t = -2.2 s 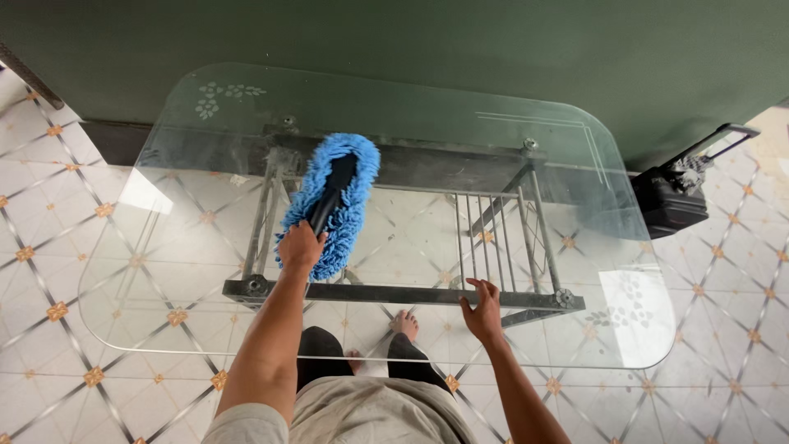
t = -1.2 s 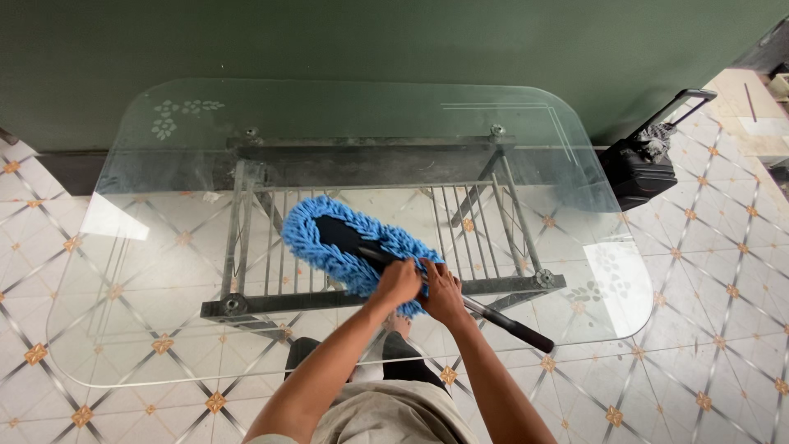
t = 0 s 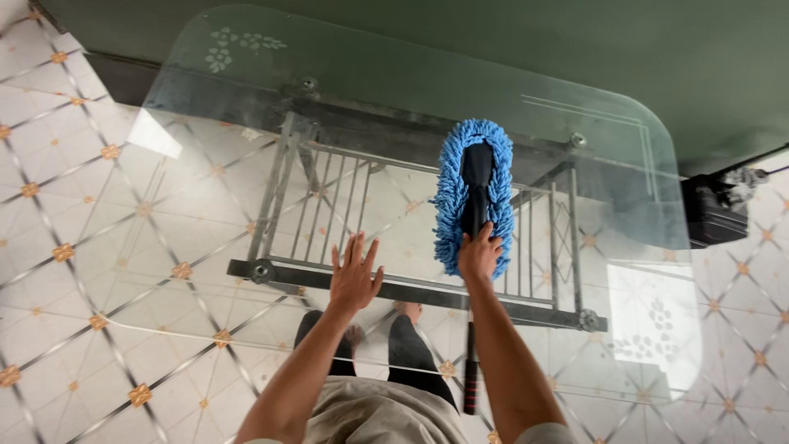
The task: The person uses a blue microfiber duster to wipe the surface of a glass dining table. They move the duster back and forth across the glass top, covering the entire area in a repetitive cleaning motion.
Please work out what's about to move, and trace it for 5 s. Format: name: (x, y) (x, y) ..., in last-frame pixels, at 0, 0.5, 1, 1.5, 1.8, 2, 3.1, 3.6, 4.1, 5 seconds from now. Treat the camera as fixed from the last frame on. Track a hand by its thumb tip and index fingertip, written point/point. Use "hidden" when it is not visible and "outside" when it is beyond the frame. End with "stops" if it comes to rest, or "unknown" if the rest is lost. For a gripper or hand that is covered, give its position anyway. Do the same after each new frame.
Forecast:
blue microfiber duster: (475, 200) (416, 235) (464, 286) (525, 249) (522, 210) (491, 198) (563, 253) (438, 231) (435, 308) (432, 245)
left hand: (385, 266)/(377, 237) (384, 268)/(373, 239) (377, 277)/(370, 253) (379, 276)/(374, 256) (381, 278)/(376, 257) (380, 278)/(375, 253) (380, 285)/(378, 259) (381, 285)/(381, 251) (380, 284)/(380, 257) (385, 287)/(386, 257)
right hand: (465, 236)/(491, 223) (431, 283)/(447, 258) (478, 338)/(500, 323) (513, 286)/(542, 277) (513, 248)/(541, 237) (487, 236)/(511, 220) (546, 285)/(571, 297) (470, 276)/(485, 262) (468, 360)/(482, 338) (447, 298)/(473, 280)

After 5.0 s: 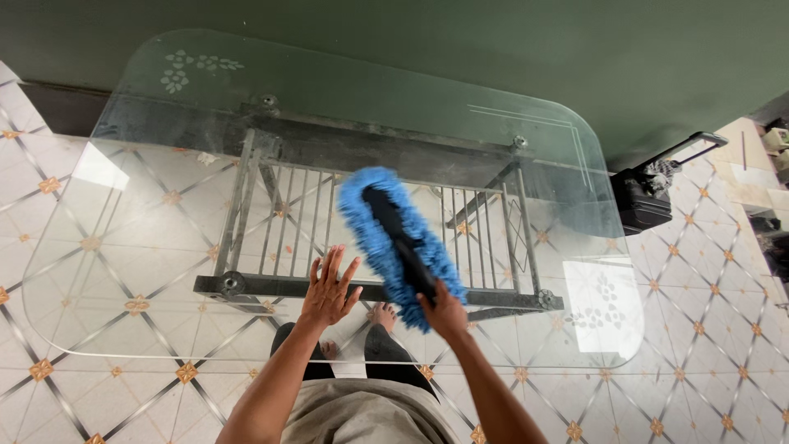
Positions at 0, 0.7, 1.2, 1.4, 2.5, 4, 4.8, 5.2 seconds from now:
blue microfiber duster: (401, 245) (466, 272) (514, 245) (509, 226) (460, 275) (514, 251) (356, 274) (484, 257)
right hand: (418, 294)/(441, 276) (482, 318)/(498, 305) (504, 283)/(527, 286) (499, 264)/(520, 265) (484, 326)/(500, 310) (514, 299)/(532, 300) (396, 326)/(409, 303) (497, 308)/(515, 302)

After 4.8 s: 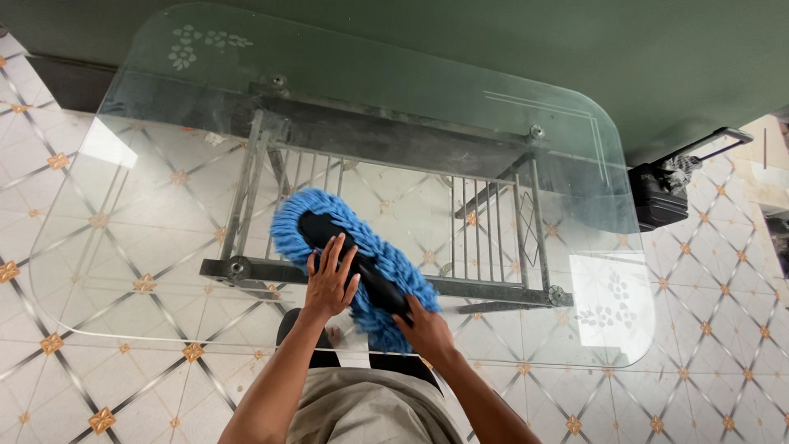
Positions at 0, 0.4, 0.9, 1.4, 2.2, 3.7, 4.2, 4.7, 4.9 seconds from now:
blue microfiber duster: (356, 264) (487, 251) (451, 180) (342, 257) (520, 224) (415, 287) (492, 214) (415, 188) (365, 220)
left hand: (356, 273)/(352, 245) (357, 277)/(351, 246) (359, 276)/(351, 245) (353, 273)/(351, 247) (358, 281)/(353, 252) (361, 291)/(369, 265) (357, 284)/(354, 258) (358, 284)/(357, 249) (357, 279)/(353, 247)
right hand: (396, 318)/(409, 295) (497, 302)/(516, 297) (449, 224)/(468, 221) (385, 306)/(398, 283) (511, 264)/(534, 265) (459, 332)/(475, 316) (489, 262)/(510, 269) (425, 236)/(444, 235) (395, 270)/(413, 260)

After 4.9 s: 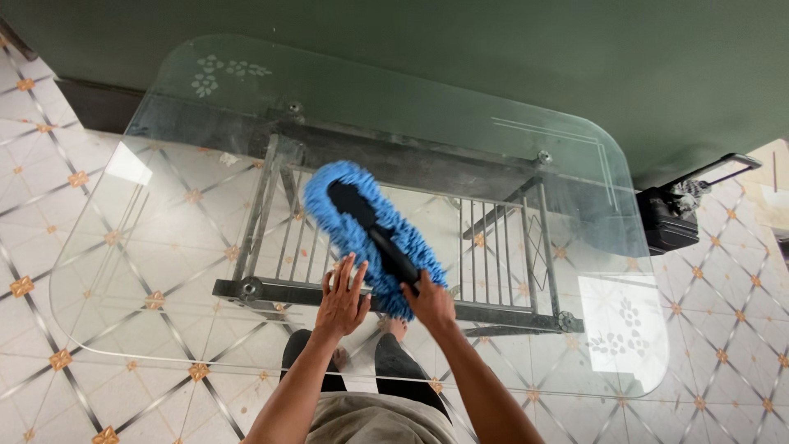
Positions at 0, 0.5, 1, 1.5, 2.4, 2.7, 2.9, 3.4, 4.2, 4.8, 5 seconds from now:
blue microfiber duster: (375, 236) (396, 304) (404, 306) (515, 243) (372, 292) (454, 286) (528, 270) (416, 213) (495, 277) (366, 229) (331, 292)
left hand: (367, 293)/(364, 261) (375, 311)/(377, 283) (378, 317)/(377, 287) (353, 306)/(345, 277) (359, 311)/(355, 281) (357, 314)/(362, 287) (358, 314)/(361, 287) (356, 305)/(351, 274) (355, 305)/(351, 283) (354, 310)/(343, 277) (353, 313)/(348, 284)
right hand: (404, 285)/(422, 275) (436, 355)/(455, 340) (449, 353)/(467, 326) (500, 284)/(523, 291) (418, 344)/(425, 316) (476, 345)/(495, 328) (518, 314)/(539, 320) (424, 260)/(444, 252) (513, 337)/(534, 328) (396, 282)/(407, 270) (375, 349)/(388, 319)

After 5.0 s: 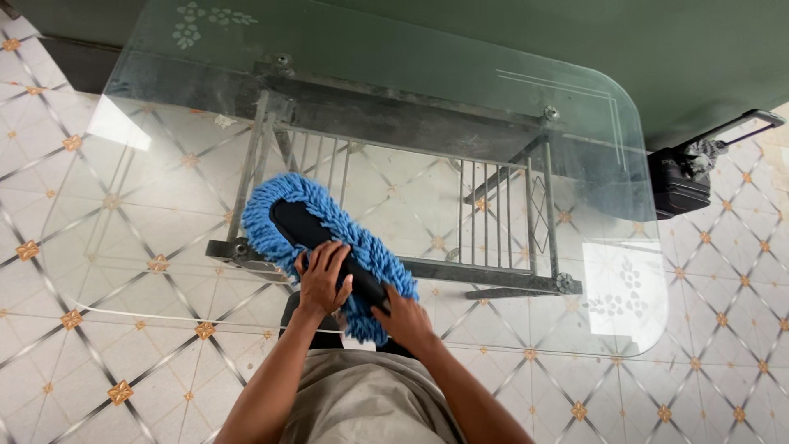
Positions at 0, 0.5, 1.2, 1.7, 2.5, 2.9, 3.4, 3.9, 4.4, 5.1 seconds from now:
blue microfiber duster: (329, 253) (383, 310) (281, 212) (373, 276) (387, 260) (408, 269) (412, 249) (340, 213) (515, 170) (322, 216)
left hand: (352, 273)/(347, 245) (408, 328)/(401, 298) (311, 221)/(295, 200) (384, 258)/(360, 263) (396, 275)/(409, 275) (395, 277)/(384, 237) (351, 248)/(331, 223) (354, 243)/(329, 213) (355, 257)/(324, 218) (347, 249)/(329, 217)
right hand: (374, 309)/(387, 281) (448, 348)/(465, 313) (446, 341)/(459, 310) (432, 339)/(441, 309) (422, 336)/(431, 305) (416, 334)/(439, 300) (423, 309)/(444, 286) (370, 264)/(382, 237) (501, 203)/(523, 204) (359, 268)/(370, 241)

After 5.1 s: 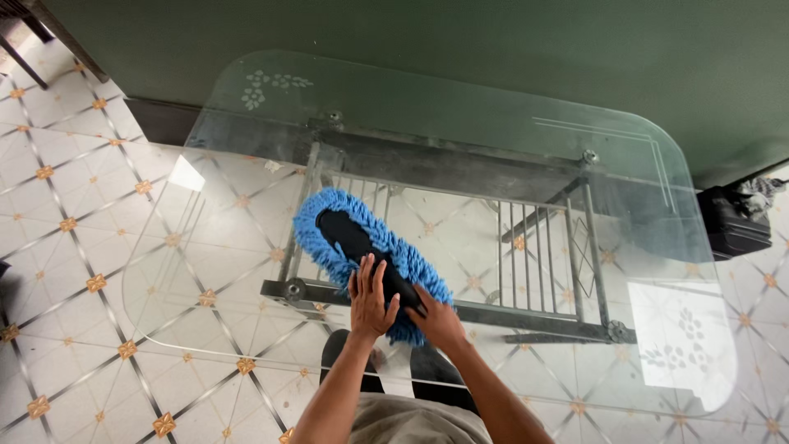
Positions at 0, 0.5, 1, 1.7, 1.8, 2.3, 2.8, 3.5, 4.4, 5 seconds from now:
blue microfiber duster: (374, 260) (560, 273) (540, 197) (455, 291) (484, 290) (518, 232) (422, 273) (563, 290) (412, 230) (412, 361)
left hand: (397, 294)/(381, 262) (400, 302)/(389, 264) (401, 302)/(390, 263) (395, 300)/(387, 267) (395, 299)/(387, 266) (389, 281)/(383, 251) (384, 285)/(371, 261) (385, 280)/(375, 252) (393, 287)/(383, 252) (431, 387)/(426, 353)
right hand: (408, 312)/(418, 285) (552, 323)/(571, 324) (535, 239)/(550, 240) (482, 358)/(497, 338) (502, 349)/(516, 338) (515, 275)/(534, 271) (446, 328)/(459, 306) (554, 339)/(574, 343) (439, 274)/(451, 252) (470, 415)/(467, 378)

